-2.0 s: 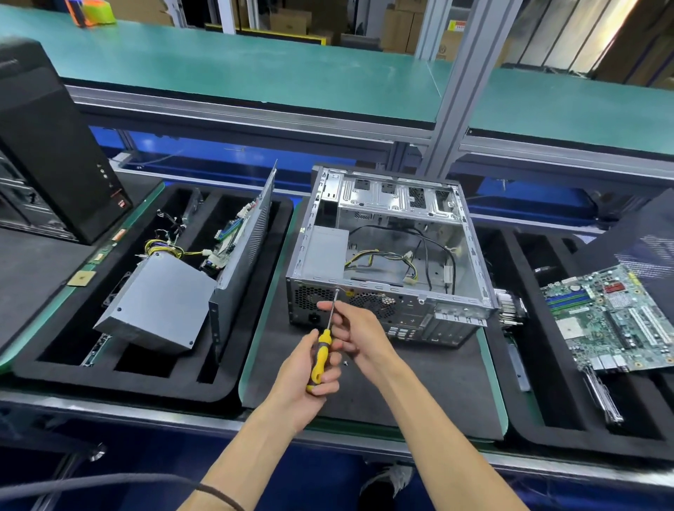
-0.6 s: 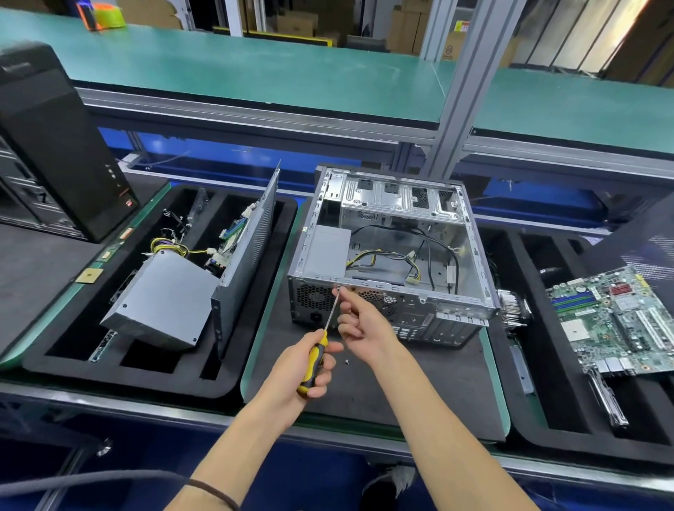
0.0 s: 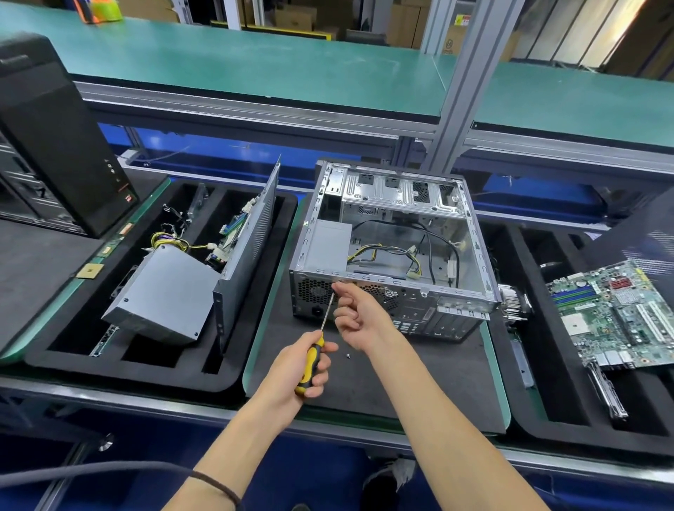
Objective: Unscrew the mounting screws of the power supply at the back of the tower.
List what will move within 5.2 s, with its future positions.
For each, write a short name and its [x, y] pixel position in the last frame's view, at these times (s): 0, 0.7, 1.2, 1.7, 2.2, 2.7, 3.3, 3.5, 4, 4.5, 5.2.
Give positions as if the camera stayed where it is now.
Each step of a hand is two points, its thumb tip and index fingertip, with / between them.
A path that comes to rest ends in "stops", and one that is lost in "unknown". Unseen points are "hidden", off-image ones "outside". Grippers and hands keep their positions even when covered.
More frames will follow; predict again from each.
yellow and black screwdriver: [318, 343] [327, 359] [318, 351] [290, 354] stops
small silver screw: [335, 287] [359, 362] [358, 361] [358, 361] [357, 360] [357, 360] [357, 360] [357, 360] hidden hidden hidden
left hand: [321, 334]/[337, 351] [329, 349]/[343, 368] [321, 353]/[319, 363] [289, 355]/[291, 357] [287, 350]/[290, 352] [286, 350]/[290, 351] [285, 349]/[292, 352] [290, 350]/[303, 354] [277, 350]/[296, 362] [285, 351]/[297, 361] [284, 346]/[303, 357]
right hand: [334, 286]/[332, 289] [363, 361]/[360, 352] [346, 331]/[333, 340] [304, 333]/[296, 338] [296, 329]/[291, 327] [298, 329]/[294, 326] [291, 324]/[287, 325] [293, 326]/[286, 326] [290, 325]/[287, 327] [289, 328]/[286, 332] [298, 317]/[292, 318]

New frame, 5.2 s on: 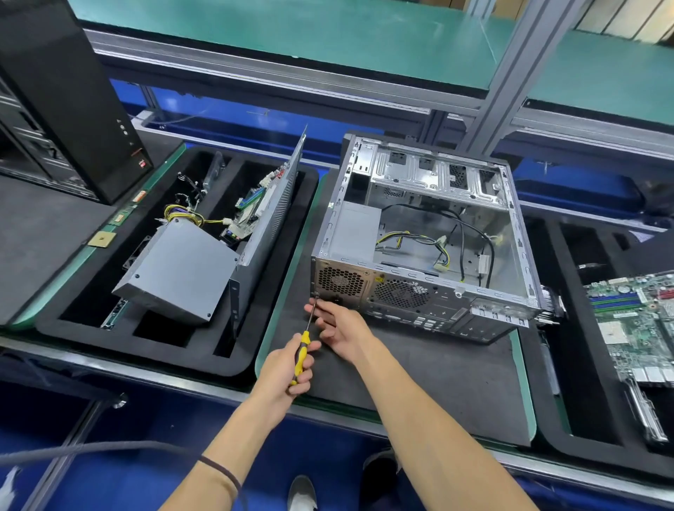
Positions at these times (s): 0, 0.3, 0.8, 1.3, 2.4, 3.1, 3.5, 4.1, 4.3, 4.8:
left hand: [299, 335]/[319, 348] [305, 344]/[304, 352] [300, 344]/[297, 349] [298, 345]/[289, 348] [287, 340]/[305, 356] [299, 343]/[294, 348] [299, 340]/[296, 346] [295, 337]/[305, 348] [299, 334]/[307, 348] [293, 335]/[301, 352]

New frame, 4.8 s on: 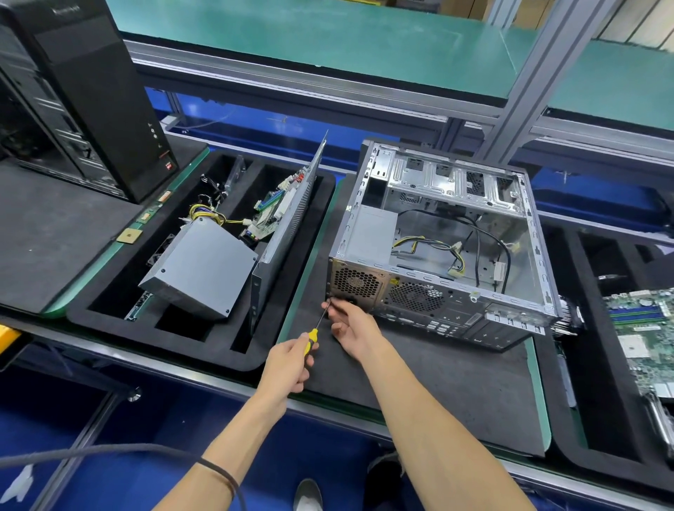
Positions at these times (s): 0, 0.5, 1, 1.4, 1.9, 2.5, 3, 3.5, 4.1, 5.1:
yellow and black screwdriver: [313, 335] [314, 333] [315, 333] [316, 334] [315, 335] [334, 345] [354, 354] [351, 352] [352, 349] [356, 349]
small silver screw: [330, 301] [329, 301] [330, 300] [328, 301] [328, 303] [379, 323] [398, 359] hidden hidden hidden
left hand: [308, 334]/[316, 351] [318, 330]/[315, 345] [321, 332]/[314, 342] [307, 331]/[327, 347] [311, 331]/[323, 350] [331, 341]/[337, 360] [352, 349]/[357, 369] [353, 353]/[343, 361] [358, 350]/[350, 363] [351, 348]/[353, 371]
right hand: [329, 303]/[328, 304] [331, 303]/[328, 303] [331, 303]/[329, 303] [330, 302]/[328, 303] [329, 303]/[329, 303] [382, 326]/[379, 327] [402, 361]/[398, 358] [364, 334]/[357, 348] [360, 331]/[351, 348] [359, 332]/[350, 343]

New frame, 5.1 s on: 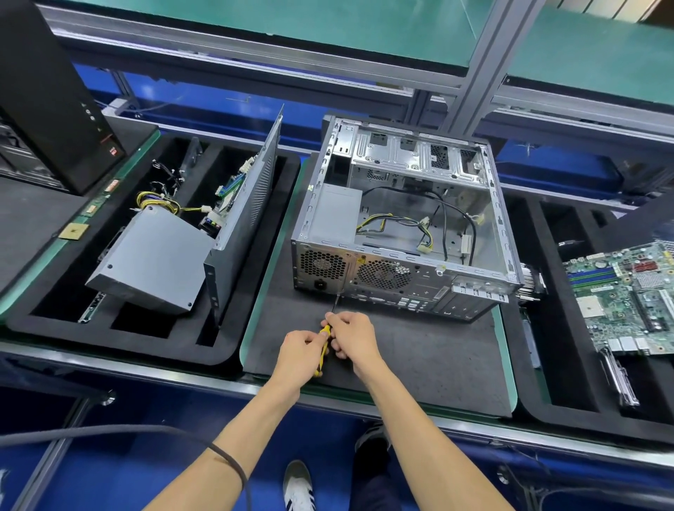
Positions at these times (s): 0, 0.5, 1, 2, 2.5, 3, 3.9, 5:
left hand: [322, 332]/[325, 354] [326, 334]/[332, 340] [323, 332]/[316, 339] [339, 328]/[337, 340] [331, 330]/[323, 339] [329, 335]/[317, 343] [337, 340]/[326, 353] [325, 337]/[311, 345]
right hand: [330, 315]/[321, 327] [329, 314]/[320, 326] [329, 313]/[319, 327] [368, 232]/[378, 264] [364, 230]/[379, 265] [360, 232]/[374, 268] [364, 237]/[372, 266] [367, 239]/[373, 269]

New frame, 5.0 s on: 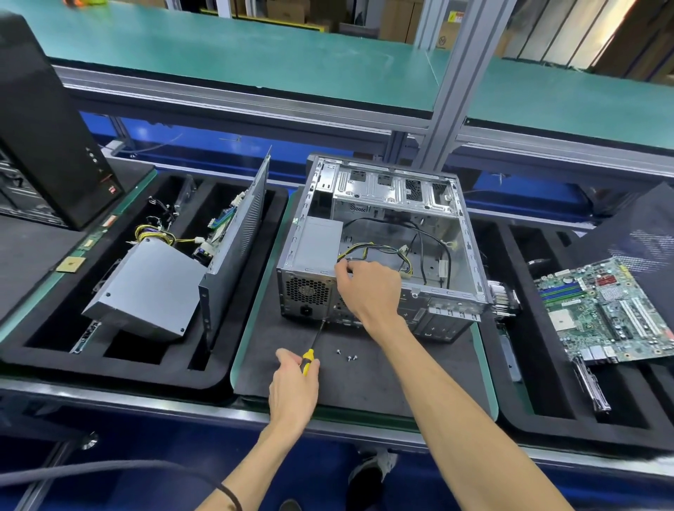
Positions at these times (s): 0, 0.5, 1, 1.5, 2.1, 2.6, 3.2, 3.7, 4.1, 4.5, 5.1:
left hand: [312, 356]/[299, 364] [308, 353]/[319, 368] [305, 353]/[316, 371] [305, 351]/[317, 370] [315, 353]/[302, 357] [312, 358]/[305, 363] [305, 346]/[313, 364] [312, 345]/[309, 358] [308, 346]/[310, 360] [303, 347]/[315, 362] [304, 349]/[319, 364]
right hand: [347, 261]/[354, 288] [348, 261]/[357, 290] [347, 260]/[355, 290] [349, 261]/[355, 290] [349, 261]/[355, 290] [349, 262]/[354, 291] [350, 263]/[358, 290] [350, 262]/[357, 289] [349, 263]/[357, 290] [349, 262]/[357, 291] [345, 308]/[339, 320]

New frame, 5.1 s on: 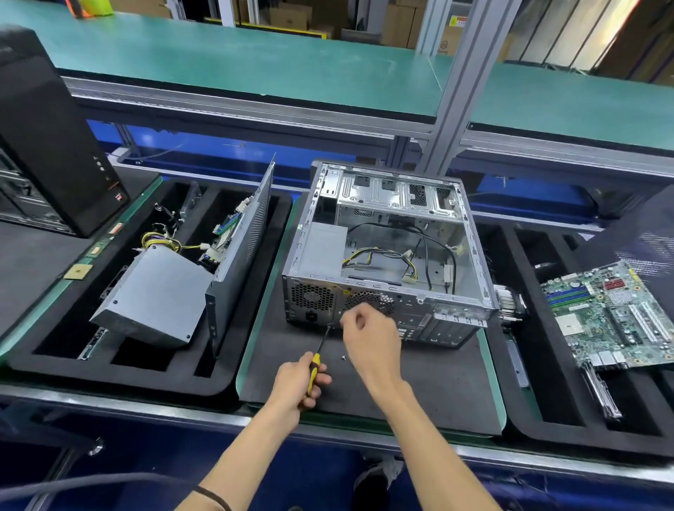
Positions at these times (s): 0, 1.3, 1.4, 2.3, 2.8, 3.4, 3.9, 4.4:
left hand: [309, 355]/[324, 371] [313, 358]/[324, 374] [317, 356]/[313, 373] [312, 356]/[320, 373] [310, 355]/[316, 372] [317, 353]/[310, 371] [304, 358]/[317, 372] [317, 359]/[305, 359]
right hand: [351, 314]/[344, 327] [330, 342]/[333, 337] stops

